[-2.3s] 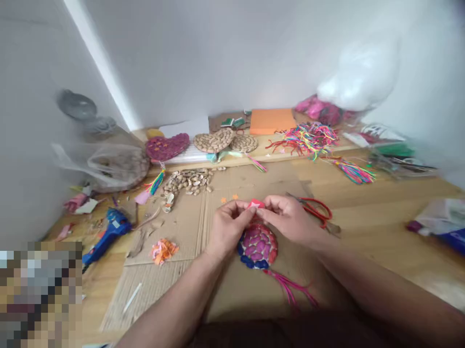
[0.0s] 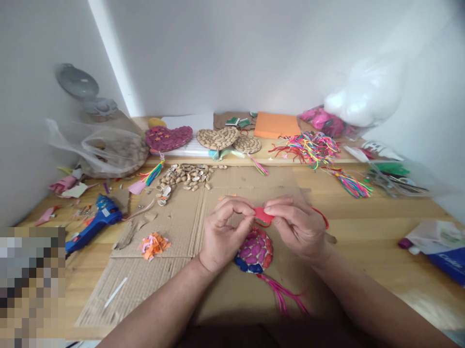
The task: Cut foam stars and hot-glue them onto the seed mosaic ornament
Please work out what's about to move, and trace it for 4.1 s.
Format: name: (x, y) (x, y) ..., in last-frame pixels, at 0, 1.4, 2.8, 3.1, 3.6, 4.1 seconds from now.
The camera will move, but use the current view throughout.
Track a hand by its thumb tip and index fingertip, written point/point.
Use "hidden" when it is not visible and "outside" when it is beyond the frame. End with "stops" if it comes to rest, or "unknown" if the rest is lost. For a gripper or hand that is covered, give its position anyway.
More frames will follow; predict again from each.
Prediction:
red foam piece with pink star template: (263, 216) (254, 210) stops
right hand: (274, 215)/(264, 214) (267, 199)/(260, 205) (258, 211)/(262, 217) (259, 216)/(263, 216) (258, 215)/(265, 216) (258, 210)/(265, 215)

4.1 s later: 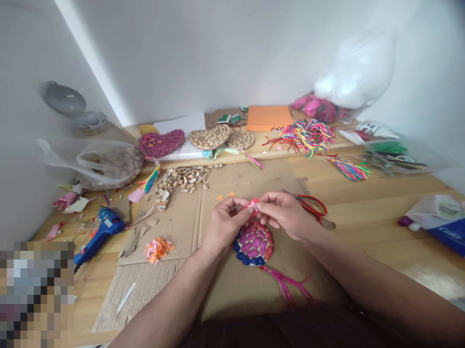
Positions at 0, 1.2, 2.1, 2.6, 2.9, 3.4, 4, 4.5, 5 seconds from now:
left hand: (256, 207)/(250, 208) (239, 193)/(245, 199) (256, 208)/(254, 213) (253, 206)/(249, 213) (255, 206)/(252, 209) (253, 205)/(250, 211) (255, 206)/(252, 211) (246, 198)/(249, 207) (254, 204)/(252, 208)

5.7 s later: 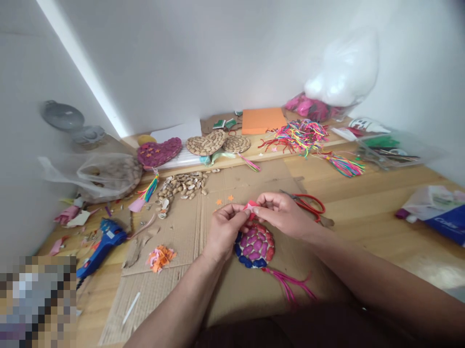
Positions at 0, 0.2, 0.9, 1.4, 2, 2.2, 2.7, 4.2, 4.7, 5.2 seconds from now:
red foam piece with pink star template: (252, 207) (254, 211) (249, 204) (247, 205) (249, 204) (249, 205) (237, 200) (213, 154) (211, 149) (213, 153)
red-handled scissors: (306, 203) (306, 203) (306, 203) (306, 203) (306, 203) (306, 203) (300, 207) (255, 187) (247, 179) (246, 185)
left hand: (253, 209)/(250, 215) (254, 212)/(252, 217) (248, 207)/(246, 211) (247, 205)/(244, 210) (250, 208)/(247, 212) (250, 208)/(247, 212) (237, 200)/(233, 209) (214, 153)/(212, 161) (211, 148)/(208, 159) (214, 153)/(212, 164)
right hand: (250, 209)/(258, 213) (251, 209)/(254, 210) (249, 208)/(255, 215) (250, 209)/(255, 213) (248, 206)/(255, 211) (249, 205)/(254, 212) (303, 205)/(310, 210) (242, 195)/(261, 199) (238, 188)/(256, 193) (238, 194)/(258, 196)

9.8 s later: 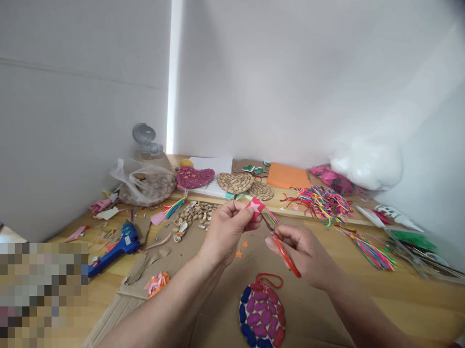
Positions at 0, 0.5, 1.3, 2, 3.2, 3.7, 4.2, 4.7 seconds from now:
red foam piece with pink star template: (256, 206) (255, 207) (256, 208) (256, 206) (270, 225) (276, 232) (272, 234) (271, 235)
red-handled scissors: (279, 246) (279, 246) (278, 245) (278, 246) (295, 240) (299, 245) (292, 245) (291, 245)
left hand: (259, 207)/(251, 215) (257, 206)/(250, 215) (260, 208)/(249, 215) (258, 208)/(247, 210) (269, 225)/(264, 231) (274, 236)/(269, 240) stops
right hand: (265, 241)/(285, 254) (266, 240)/(287, 252) (266, 241)/(285, 254) (265, 246)/(284, 254) (276, 231)/(275, 234) (277, 235)/(280, 246) (276, 240)/(277, 246) (273, 240)/(282, 251)

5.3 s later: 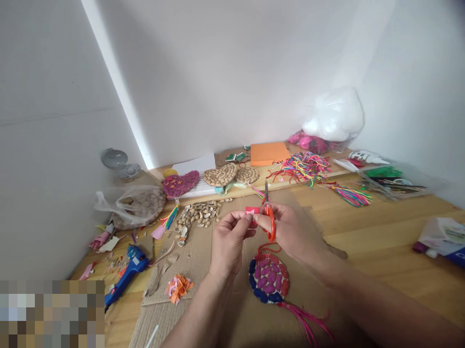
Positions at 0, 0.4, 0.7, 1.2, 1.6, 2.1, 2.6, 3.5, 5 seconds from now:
red foam piece with pink star template: (252, 212) (244, 212) (239, 210) (243, 211) (245, 213) (247, 215) stops
red-handled scissors: (269, 216) (269, 229) (268, 238) (263, 236) (262, 240) (260, 243) (259, 243) (258, 242) hidden
left hand: (252, 214)/(250, 217) (244, 211)/(242, 216) (239, 209)/(237, 213) (243, 210)/(241, 214) (245, 212)/(245, 218) (247, 214)/(247, 221) stops

